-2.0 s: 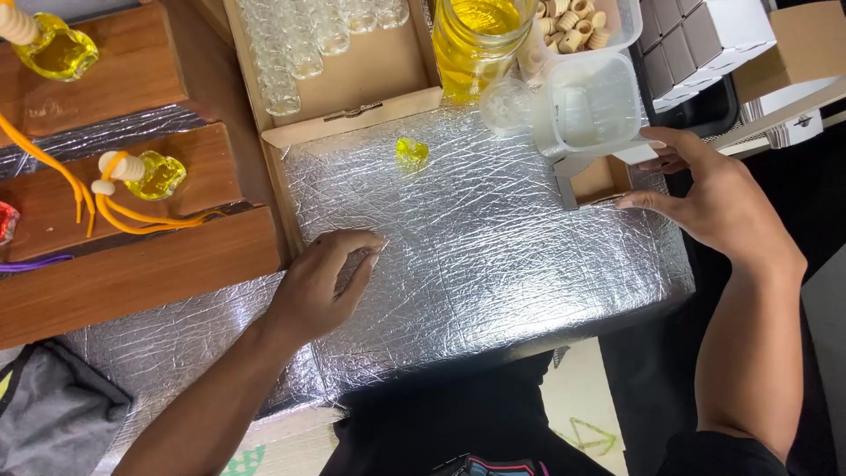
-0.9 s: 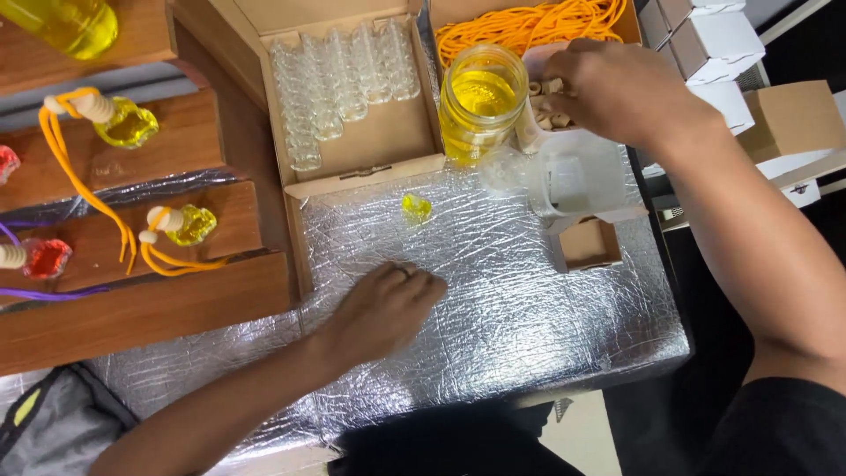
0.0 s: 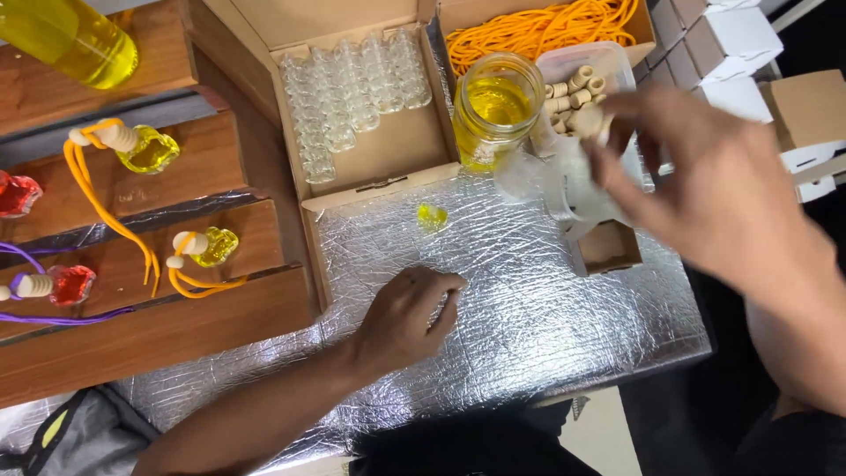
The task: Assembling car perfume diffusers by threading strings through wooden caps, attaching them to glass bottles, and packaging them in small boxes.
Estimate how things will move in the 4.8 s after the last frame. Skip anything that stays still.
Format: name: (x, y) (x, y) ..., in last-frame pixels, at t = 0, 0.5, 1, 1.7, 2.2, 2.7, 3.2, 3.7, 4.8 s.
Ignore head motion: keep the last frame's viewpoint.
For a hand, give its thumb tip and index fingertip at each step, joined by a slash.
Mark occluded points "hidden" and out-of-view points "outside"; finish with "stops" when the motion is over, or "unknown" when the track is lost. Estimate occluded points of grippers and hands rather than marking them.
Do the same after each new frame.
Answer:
ribbed wooden cap: (590, 122) (448, 286) (447, 268) (445, 264) (443, 267) (420, 248) (437, 262) stops
left hand: (458, 298)/(463, 289) (454, 306)/(454, 271) (444, 285)/(438, 263) (427, 271)/(442, 257) (431, 277)/(446, 251) (421, 264)/(410, 242) (433, 271)/(447, 259) stops
right hand: (593, 150)/(598, 114) (457, 275)/(454, 294) (458, 261)/(454, 276) (456, 269)/(439, 273) (451, 271)/(433, 279) (465, 275)/(451, 287) (602, 74)/(599, 93) (490, 54)/(496, 49) unknown

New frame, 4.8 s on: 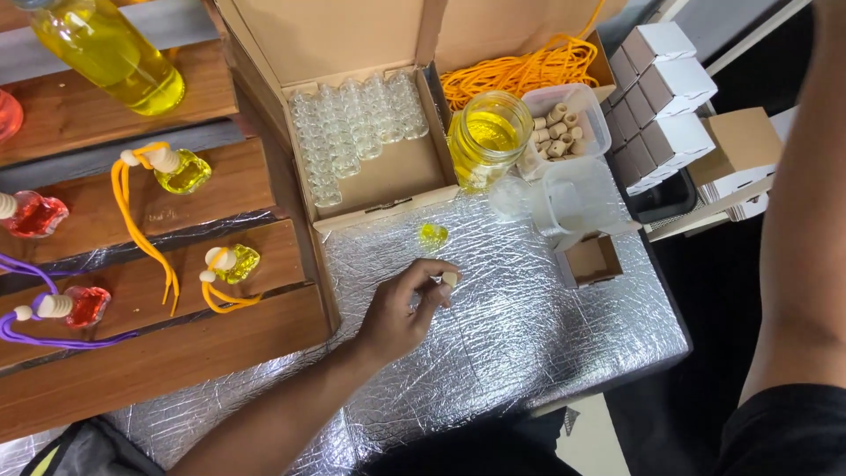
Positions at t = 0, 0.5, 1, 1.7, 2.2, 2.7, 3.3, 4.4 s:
ribbed wooden cap: (449, 279) (446, 275) (418, 252) (426, 258) (431, 261) (438, 267) (443, 275) (441, 264)
orange string: hidden (731, 300) (464, 359) (457, 353) (457, 350) (460, 358) stops
left hand: (444, 288)/(456, 273) (442, 284)/(452, 268) (414, 261)/(419, 240) (418, 260)/(433, 246) (423, 265)/(436, 251) (434, 271)/(432, 253) (444, 277)/(436, 261) (436, 269)/(429, 258)

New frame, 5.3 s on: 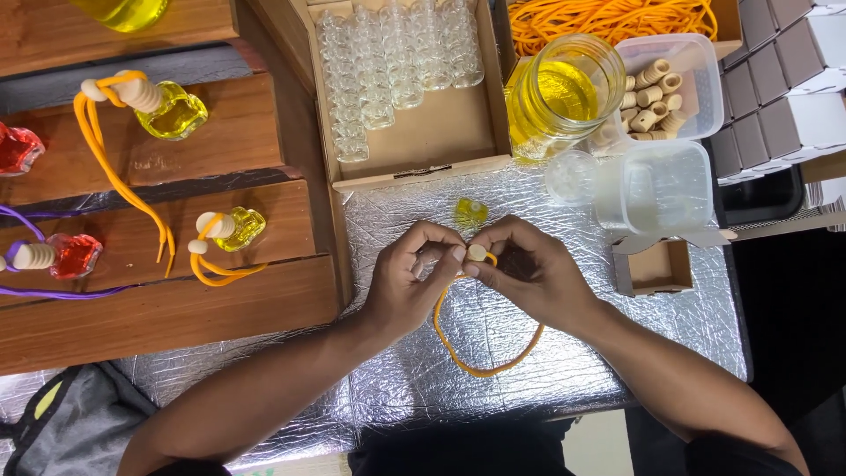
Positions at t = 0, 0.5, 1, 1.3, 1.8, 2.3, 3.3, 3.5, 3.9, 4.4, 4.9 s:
ribbed wooden cap: (476, 253) (486, 246) (482, 248) (481, 249) (496, 236) (508, 229) (476, 279) (480, 276) (517, 232) (495, 250) (486, 251)
orange string: (484, 373) (502, 366) (506, 368) (514, 366) (538, 350) (532, 302) (486, 293) (498, 314) (508, 299) (469, 292) (456, 294)
left hand: (458, 252)/(460, 249) (425, 232)/(431, 233) (463, 254)/(464, 245) (466, 250)/(470, 240) (459, 268)/(478, 234) (460, 319)/(491, 229) (472, 276)/(473, 253) (472, 278)/(474, 257) (500, 357)/(495, 348) (442, 271)/(448, 272) (460, 261)/(470, 246)
right hand: (467, 272)/(468, 247) (479, 265)/(477, 243) (480, 268)/(473, 236) (485, 258)/(475, 230) (498, 243)/(491, 220) (508, 236)/(505, 211) (474, 287)/(470, 262) (477, 287)/(472, 259) (509, 245)/(510, 216) (490, 261)/(491, 232) (489, 259)/(481, 236)

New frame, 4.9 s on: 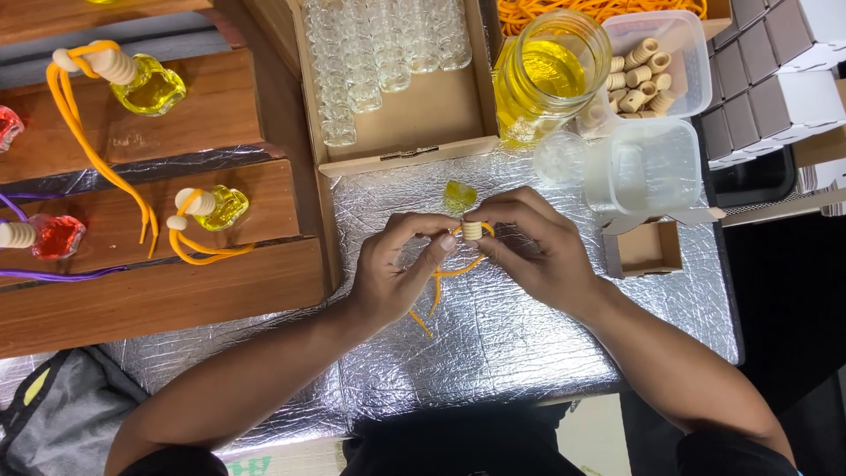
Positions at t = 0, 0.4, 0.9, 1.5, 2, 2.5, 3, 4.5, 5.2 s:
ribbed wooden cap: (472, 230) (476, 228) (473, 235) (465, 255) (500, 214) (509, 206) (497, 212) (463, 261) (467, 264)
orange string: (443, 274) (438, 276) (436, 285) (443, 301) (485, 274) (486, 278) (483, 272) (471, 310) (472, 296)
left hand: (446, 241)/(457, 225) (446, 241)/(462, 220) (438, 243)/(455, 207) (452, 251)/(454, 248) (479, 306)/(473, 301) (479, 338)/(463, 328) (472, 342)/(432, 347) (448, 254)/(454, 242) (460, 263)/(454, 257)
right hand: (476, 238)/(467, 214) (480, 232)/(474, 210) (471, 242)/(467, 219) (465, 260)/(462, 237) (488, 228)/(496, 196) (498, 218)/(511, 187) (493, 218)/(497, 187) (460, 263)/(457, 242) (464, 273)/(462, 246)

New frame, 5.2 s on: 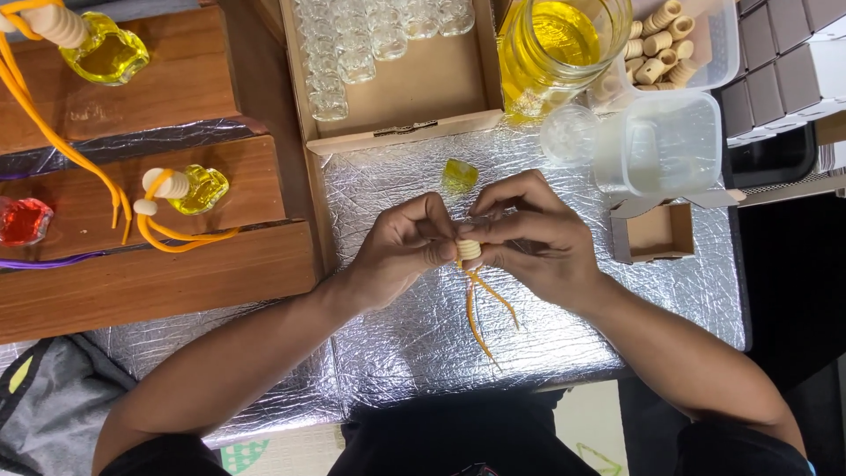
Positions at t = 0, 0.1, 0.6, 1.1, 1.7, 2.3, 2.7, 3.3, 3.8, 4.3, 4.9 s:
ribbed wooden cap: (468, 250) (472, 240) (517, 179) (502, 195) (535, 165) (525, 174) (521, 177) (521, 177) (511, 188) (494, 208) (477, 219)
orange string: (473, 284) (473, 276) (488, 254) (470, 261) (499, 255) (498, 264) (496, 266) (497, 267) (452, 252) (439, 261) (460, 260)
left hand: (461, 248)/(454, 241) (465, 249)/(456, 242) (477, 288)/(469, 282) (473, 260)/(500, 262) (484, 333)/(503, 359) (484, 347)/(494, 372) (483, 351)/(491, 377) (482, 349)/(491, 377) (441, 309)/(421, 314) (370, 339)/(395, 311) (440, 230)/(448, 209)
right hand: (465, 259)/(463, 231) (467, 251)/(467, 221) (503, 197)/(517, 163) (491, 207)/(501, 175) (520, 176)/(537, 141) (512, 181)/(527, 150) (512, 186)/(526, 158) (511, 187)/(524, 157) (499, 203)/(510, 169) (485, 218)/(488, 189) (475, 228)/(472, 200)

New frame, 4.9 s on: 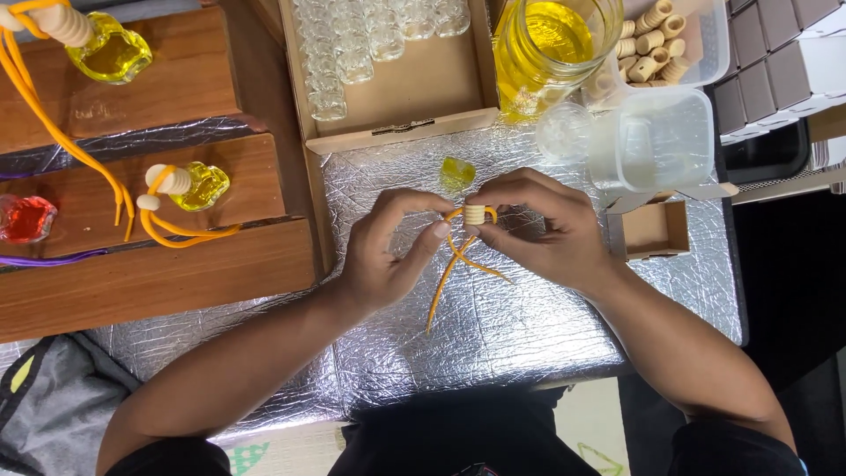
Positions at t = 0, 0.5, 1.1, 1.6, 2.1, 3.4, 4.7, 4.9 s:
ribbed wooden cap: (473, 214) (470, 217) (474, 208) (474, 210) (465, 247) (500, 182) (467, 218) (462, 220)
orange string: (457, 255) (459, 254) (455, 262) (453, 265) (450, 277) (482, 266) (457, 273) (457, 273)
left hand: (437, 226)/(445, 205) (444, 227)/(452, 207) (441, 221)/(459, 200) (436, 220)/(458, 200) (462, 241)/(465, 231) (475, 326)/(485, 335) (431, 227)/(434, 208) (439, 232)/(446, 213)
right hand: (471, 223)/(468, 195) (468, 225)/(462, 199) (475, 213)/(469, 189) (472, 216)/(468, 194) (461, 256)/(460, 232) (490, 195)/(501, 166) (466, 228)/(465, 201) (463, 228)/(460, 202)

